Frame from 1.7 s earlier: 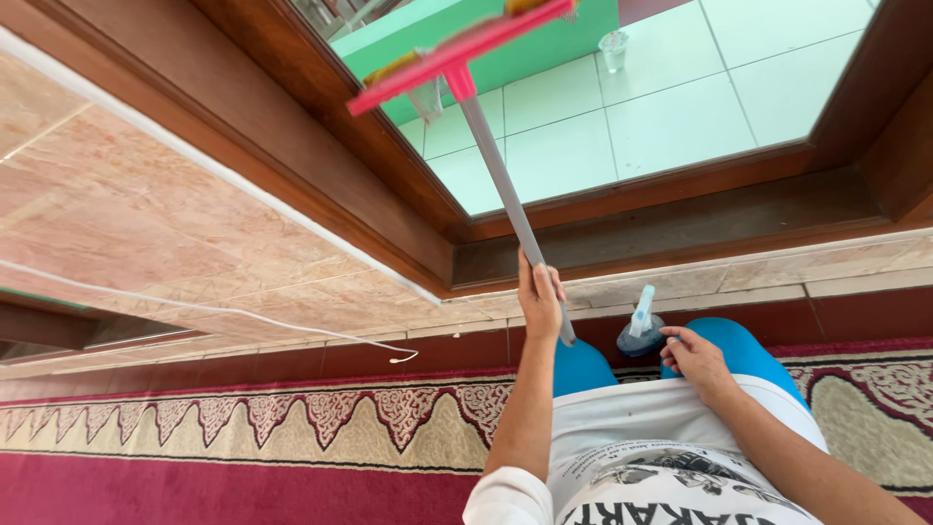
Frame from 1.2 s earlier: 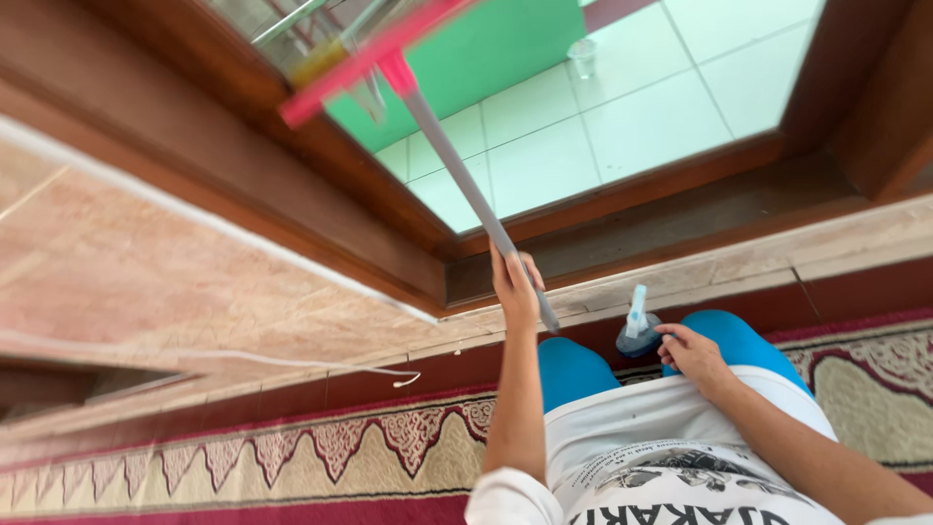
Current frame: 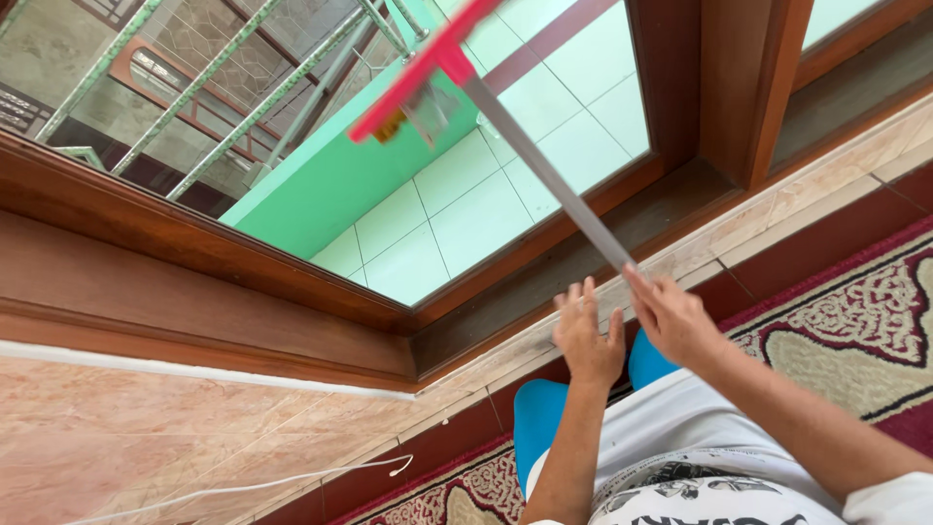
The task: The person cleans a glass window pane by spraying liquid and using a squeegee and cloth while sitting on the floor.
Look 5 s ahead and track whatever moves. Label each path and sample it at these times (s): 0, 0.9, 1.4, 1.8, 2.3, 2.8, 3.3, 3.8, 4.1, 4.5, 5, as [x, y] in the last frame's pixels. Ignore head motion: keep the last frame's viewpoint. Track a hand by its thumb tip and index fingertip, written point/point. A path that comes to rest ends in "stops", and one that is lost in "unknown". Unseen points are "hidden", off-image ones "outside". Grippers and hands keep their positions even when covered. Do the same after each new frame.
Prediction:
pink squeegee with gray handle: [518, 141] [530, 65] [568, 127] [549, 79] [537, 65] [591, 182] [565, 107] [541, 160] [504, 126] [494, 185] [485, 153]
left hand: [618, 309]/[587, 279] [598, 344]/[573, 304] [590, 346]/[574, 306] [588, 351]/[570, 311] [591, 352]/[573, 313] [600, 348]/[582, 308] [600, 349]/[583, 309] [607, 348]/[589, 307] stops
right hand: [636, 302]/[631, 265] [639, 248]/[638, 208] [667, 281]/[667, 246] [634, 247]/[637, 208] [606, 231]/[614, 192] [674, 323]/[677, 289] [619, 219]/[623, 181] [641, 308]/[639, 274] [601, 271]/[602, 237] [597, 334]/[593, 299] [578, 320]/[576, 279]

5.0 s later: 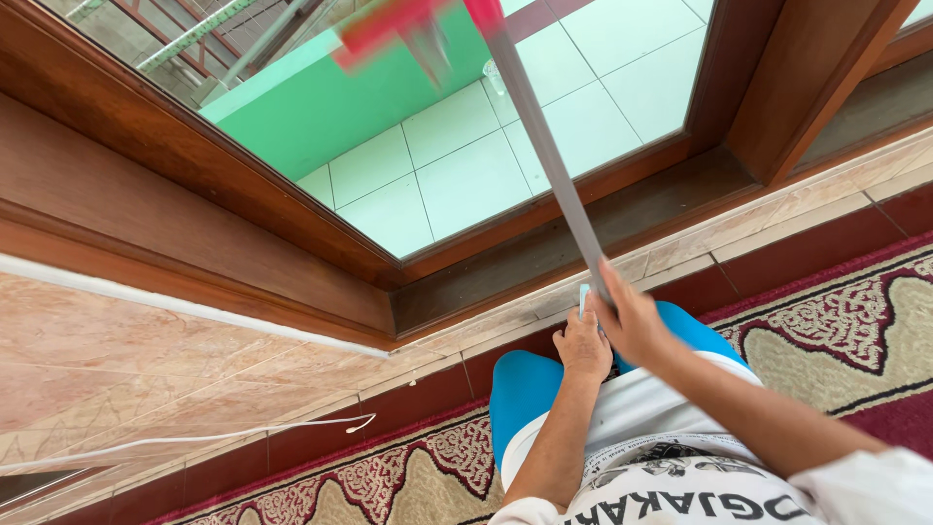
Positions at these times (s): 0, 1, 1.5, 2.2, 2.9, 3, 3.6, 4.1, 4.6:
pink squeegee with gray handle: [528, 108] [576, 131] [583, 53] [567, 34] [488, 25] [507, 75] [479, 11] [516, 132] [514, 84]
right hand: [593, 300]/[603, 257] [627, 319]/[639, 278] [620, 275]/[637, 229] [604, 263]/[622, 215] [569, 250]/[577, 204] [578, 279]/[586, 234] [553, 242]/[566, 196] [591, 317]/[596, 274] [581, 285]/[590, 238]

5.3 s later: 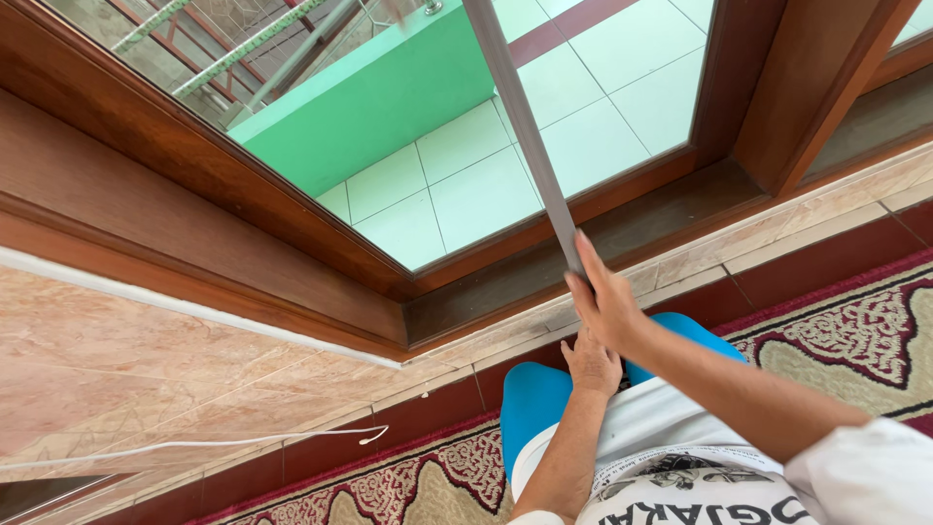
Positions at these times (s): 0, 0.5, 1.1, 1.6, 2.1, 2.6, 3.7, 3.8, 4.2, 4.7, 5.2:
pink squeegee with gray handle: [501, 70] [486, 131] [466, 153] [451, 189] [389, 142] [413, 173] [432, 161] [461, 196] [454, 147] [487, 195] [454, 110]
left hand: [615, 344]/[600, 308] [629, 340]/[594, 302] [574, 345]/[552, 318] [538, 346]/[525, 329] [493, 291]/[478, 277] [499, 305]/[484, 291] [532, 299]/[517, 285] [546, 325]/[537, 314] [549, 290]/[531, 274] [574, 328]/[556, 312] [565, 255]/[547, 237]
right hand: [570, 282]/[582, 234] [566, 318]/[567, 273] [547, 326]/[542, 290] [567, 363]/[557, 328] [587, 368]/[579, 356] [592, 368]/[585, 360] stops

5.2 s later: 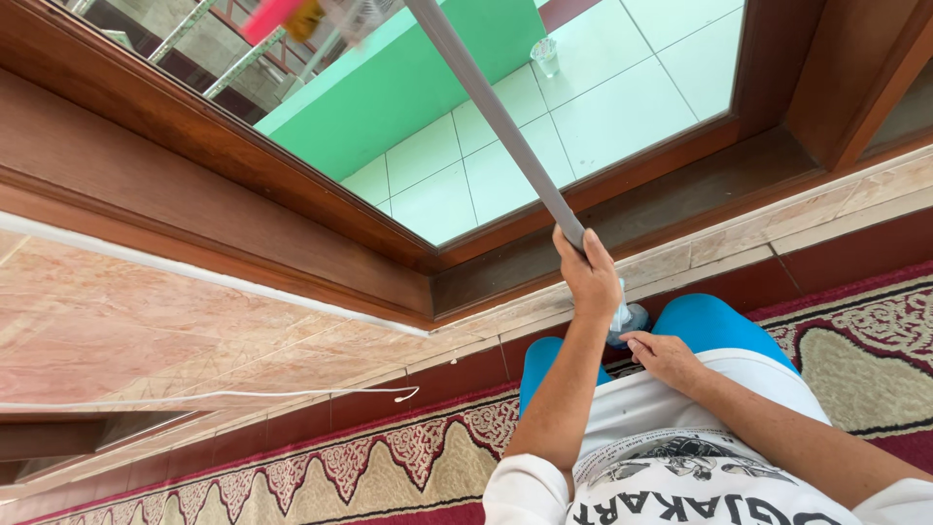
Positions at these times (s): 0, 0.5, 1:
pink squeegee with gray handle: [474, 85] [513, 130] [508, 114]
left hand: [590, 232]/[574, 213] [608, 285]/[594, 269] [614, 270]/[597, 253]
right hand: [632, 344]/[623, 337] [632, 346]/[629, 345] [665, 314]/[656, 292]

